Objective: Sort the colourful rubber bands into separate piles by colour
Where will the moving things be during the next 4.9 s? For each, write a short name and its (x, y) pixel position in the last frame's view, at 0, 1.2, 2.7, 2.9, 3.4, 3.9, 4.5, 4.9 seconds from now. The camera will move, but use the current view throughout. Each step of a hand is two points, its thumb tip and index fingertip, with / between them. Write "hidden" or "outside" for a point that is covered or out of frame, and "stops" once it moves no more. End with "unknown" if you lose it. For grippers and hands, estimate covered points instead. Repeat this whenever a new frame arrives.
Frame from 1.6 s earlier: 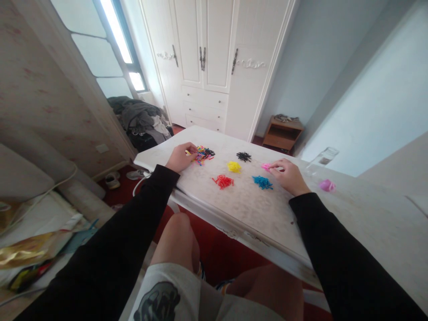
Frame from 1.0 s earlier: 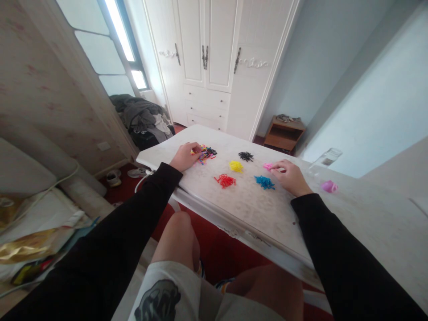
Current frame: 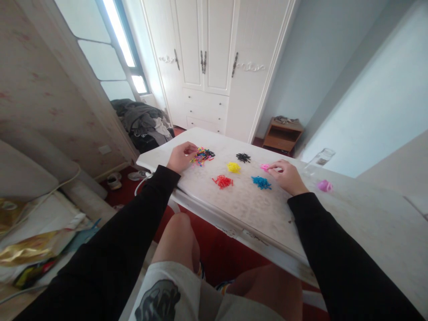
pink rubber band: hidden hidden (240, 163) (238, 165) (274, 165) (274, 169) hidden hidden
left hand: (199, 153)/(197, 151) (199, 158)/(203, 159) (238, 161)/(245, 160) (238, 162)/(246, 159) (235, 160)/(236, 157) (235, 159)/(233, 159) (231, 162)/(234, 159) (235, 163)/(234, 159)
right hand: (269, 169)/(267, 171) (268, 171)/(264, 172) (244, 181)/(237, 168) (242, 182)/(234, 168) (274, 165)/(269, 164) (275, 169)/(273, 171) (281, 171)/(277, 170) (270, 168)/(266, 167)

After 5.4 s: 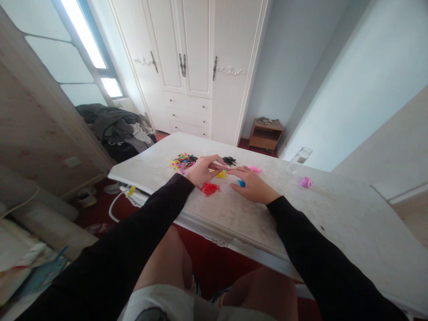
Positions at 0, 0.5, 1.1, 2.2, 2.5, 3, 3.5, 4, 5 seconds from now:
blue rubber band: (225, 170) (226, 170) (230, 169) (246, 167) (243, 170) (252, 180) hidden hidden hidden
left hand: (224, 171)/(223, 167) (224, 172)/(221, 169) (224, 173)/(223, 175) (218, 170)/(221, 172) (219, 170)/(222, 173) (218, 170)/(219, 172) (211, 163)/(212, 165) (188, 158)/(190, 158) (190, 161)/(191, 163)
right hand: (231, 184)/(223, 174) (233, 181)/(225, 174) (235, 176)/(231, 172) (254, 165)/(252, 170) (248, 169)/(247, 173) (255, 180)/(255, 182) (256, 177)/(252, 178) (257, 175)/(253, 176) (255, 178)/(252, 179)

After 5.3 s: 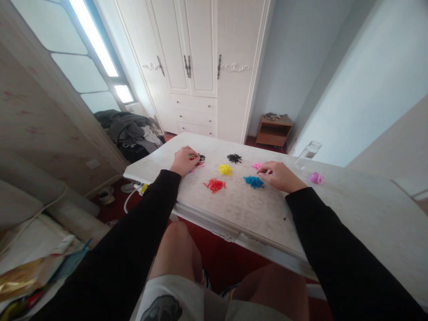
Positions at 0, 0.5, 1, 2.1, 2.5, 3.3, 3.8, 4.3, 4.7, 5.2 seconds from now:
pink rubber band: hidden hidden hidden hidden hidden (210, 165) (218, 174) stops
left hand: (199, 158)/(199, 159) (201, 160)/(201, 162) (203, 163)/(201, 165) (202, 165)/(202, 167) (204, 168)/(202, 168) (206, 164)/(206, 166) (217, 175)/(217, 176) (215, 174)/(217, 177) (213, 174)/(217, 176) (217, 173)/(218, 176)

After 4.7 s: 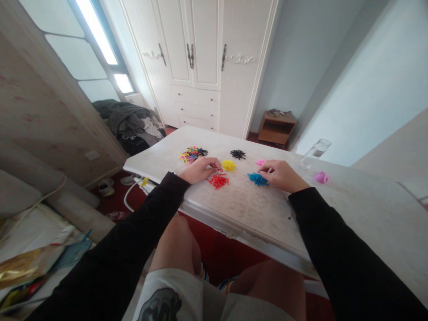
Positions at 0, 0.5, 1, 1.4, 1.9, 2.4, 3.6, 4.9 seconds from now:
pink rubber band: (221, 170) (223, 171) (224, 168) (227, 168) (226, 169) (269, 158) (272, 162) hidden
black rubber band: hidden hidden (222, 164) (224, 166) (224, 168) (224, 163) (222, 163) (235, 151)
left hand: (217, 170)/(221, 172) (221, 169)/(222, 172) (224, 169)/(223, 164) (225, 169)/(223, 168) (225, 170)/(223, 170) (224, 165)/(222, 167) (223, 165)/(221, 166) (236, 151)/(233, 150)
right hand: (262, 173)/(259, 176) (261, 173)/(257, 175) (235, 186)/(224, 171) (235, 186)/(223, 172) (235, 187)/(222, 172) (269, 158)/(265, 160) (275, 162)/(272, 163) (269, 163)/(269, 165)

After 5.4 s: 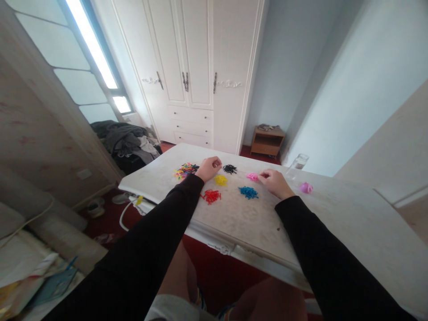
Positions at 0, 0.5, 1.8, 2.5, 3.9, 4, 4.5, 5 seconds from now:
left hand: (221, 167)/(221, 167) (179, 167)/(179, 167) (178, 171)/(177, 171) (181, 172)/(180, 173) (180, 173)/(178, 173) (180, 173)/(179, 173) (179, 171)/(179, 173) (190, 169)/(190, 172)

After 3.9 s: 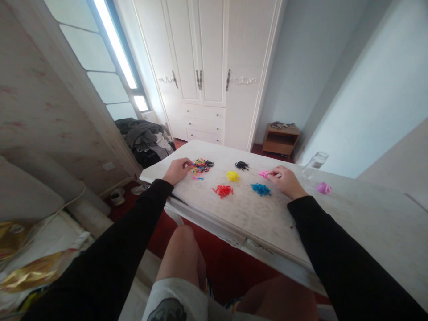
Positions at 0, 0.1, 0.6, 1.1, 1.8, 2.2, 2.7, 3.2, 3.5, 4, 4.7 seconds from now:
blue rubber band: hidden hidden hidden hidden (258, 170) (255, 173) (261, 175) (262, 184) hidden hidden hidden
pink rubber band: hidden hidden hidden (201, 162) (256, 169) stops
left hand: (193, 167)/(192, 167) (194, 167)/(193, 168) (193, 166)/(193, 167) (204, 163)/(203, 166) (257, 170)/(255, 173) (254, 172)/(253, 174) (253, 170)/(252, 172) stops
right hand: (268, 175)/(267, 177) (268, 175)/(267, 177) (268, 175)/(267, 177) (266, 176)/(264, 177) (262, 177)/(260, 175) (257, 175)/(256, 175) (266, 177)/(264, 178) (265, 186)/(265, 188) (262, 179)/(258, 176) (257, 182)/(251, 175) (258, 181)/(251, 174)

